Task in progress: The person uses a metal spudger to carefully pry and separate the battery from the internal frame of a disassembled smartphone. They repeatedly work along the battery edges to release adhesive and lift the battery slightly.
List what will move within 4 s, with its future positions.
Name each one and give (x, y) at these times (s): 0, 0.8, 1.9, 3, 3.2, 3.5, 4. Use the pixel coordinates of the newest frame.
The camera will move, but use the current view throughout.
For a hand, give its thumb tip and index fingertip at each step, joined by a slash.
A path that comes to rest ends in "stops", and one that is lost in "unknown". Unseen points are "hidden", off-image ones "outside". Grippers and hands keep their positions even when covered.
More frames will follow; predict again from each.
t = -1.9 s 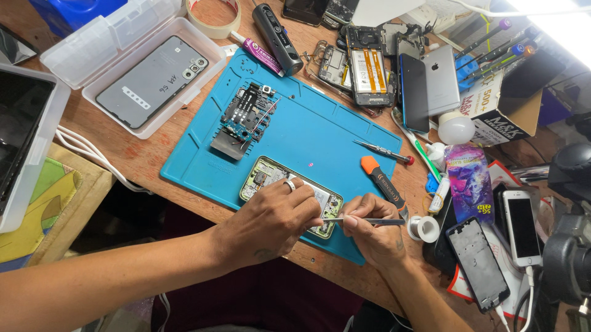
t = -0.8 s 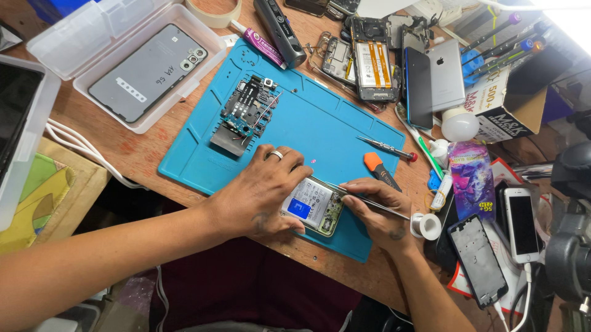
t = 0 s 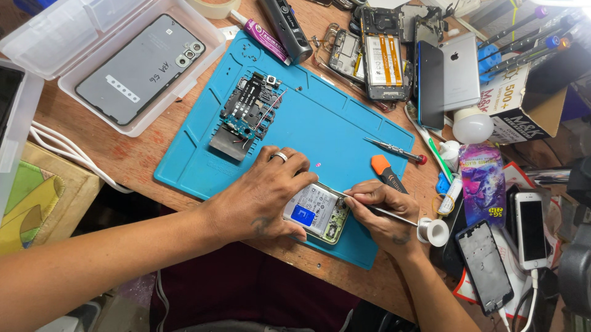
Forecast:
metal tweezers (prying tool): (372, 207) (372, 207) (366, 204) (362, 216) (360, 214) (359, 210) (367, 206)
left hand: (302, 252)/(313, 178) (301, 251)/(313, 179) (300, 251)/(313, 179) (306, 255)/(310, 181) (308, 254)/(310, 183) (307, 255)/(310, 182) (310, 214)/(314, 177)
right hand: (351, 202)/(356, 202) (349, 203)/(354, 200) (343, 201)/(346, 197) (337, 209)/(348, 207) (335, 207)/(344, 204) (334, 204)/(340, 201) (345, 202)/(350, 201)

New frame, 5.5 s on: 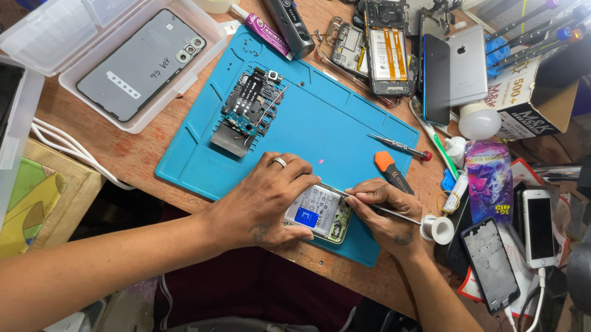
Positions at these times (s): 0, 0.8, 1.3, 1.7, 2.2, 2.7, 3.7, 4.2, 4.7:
metal tweezers (prying tool): (373, 205) (369, 205) (366, 204) (361, 200) (374, 208) (372, 209) (378, 216) (373, 224) (392, 214)
left hand: (307, 246)/(315, 183) (306, 248)/(314, 181) (304, 246)/(314, 182) (305, 247)/(318, 170) (304, 246)/(306, 169) (292, 244)/(294, 170) (312, 244)/(316, 183) (321, 225)/(310, 224) (320, 282)/(296, 273)
right hand: (352, 201)/(357, 201) (348, 202)/(352, 200) (345, 201)/(347, 197) (339, 200)/(341, 195) (348, 199)/(355, 202) (344, 201)/(351, 204) (352, 215)/(357, 212) (360, 224)/(359, 220) (381, 209)/(375, 206)

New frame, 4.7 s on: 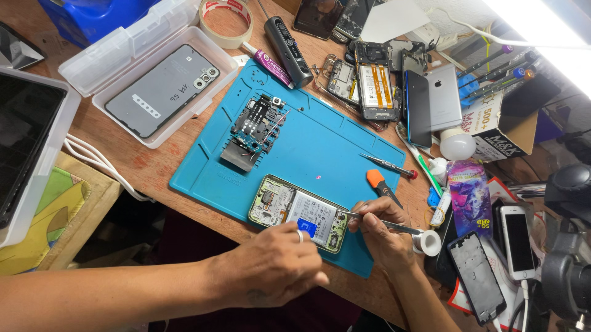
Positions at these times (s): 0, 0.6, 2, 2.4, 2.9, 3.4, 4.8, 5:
metal tweezers (prying tool): (380, 222) (376, 216) (370, 213) (367, 214) (374, 211) (370, 207) (372, 214) (371, 214)
left hand: (319, 284)/(295, 278) (292, 258)/(304, 185) (290, 259)/(297, 188) (291, 246)/(306, 182) (301, 252)/(305, 185) stops
right hand: (371, 218)/(365, 216) (362, 217)/(358, 206) (354, 209)/(348, 202) (349, 212)/(346, 201) (354, 209)/(362, 203) (348, 206)/(343, 199) (347, 208)/(358, 210) (347, 209)/(358, 211)

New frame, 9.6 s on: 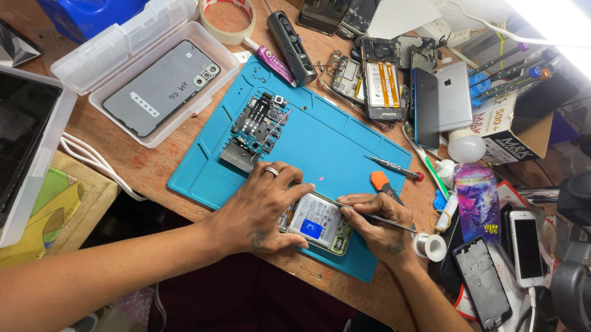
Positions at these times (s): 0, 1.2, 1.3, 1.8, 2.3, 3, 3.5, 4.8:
metal tweezers (prying tool): (374, 217) (381, 216) (379, 217) (377, 219) (370, 220) (359, 213) (363, 217) (372, 216)
right hand: (348, 211)/(358, 214) (352, 208)/(364, 209) (351, 211)/(364, 214) (350, 213)/(361, 215) (343, 214)/(353, 212) (337, 211)/(346, 210) (341, 212)/(345, 209) (353, 212)/(355, 211)

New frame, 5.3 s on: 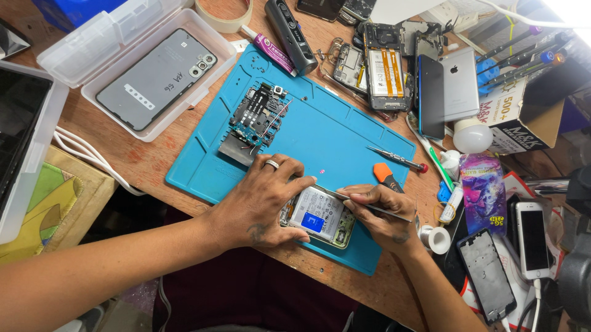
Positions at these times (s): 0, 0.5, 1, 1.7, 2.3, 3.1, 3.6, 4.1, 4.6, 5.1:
metal tweezers (prying tool): (371, 207) (365, 204) (357, 198) (365, 196) (374, 195) (378, 194) (377, 197) (380, 200) (376, 211) (373, 210)
left hand: (307, 252)/(310, 181) (308, 252)/(311, 181) (308, 250)/(312, 181) (317, 192)/(314, 183) (321, 186)/(314, 181) (328, 177)/(310, 169) (332, 189)/(324, 190) (302, 176)/(303, 177) (312, 188)/(314, 184) (310, 184)/(312, 188)
right hand: (351, 204)/(353, 203) (344, 202)/(343, 198) (339, 199)/(339, 196) (348, 195)/(349, 193) (357, 193)/(359, 191) (361, 192)/(363, 187) (365, 194)/(367, 196) (362, 195)/(363, 191) (357, 206)/(361, 206) (354, 206)/(357, 205)

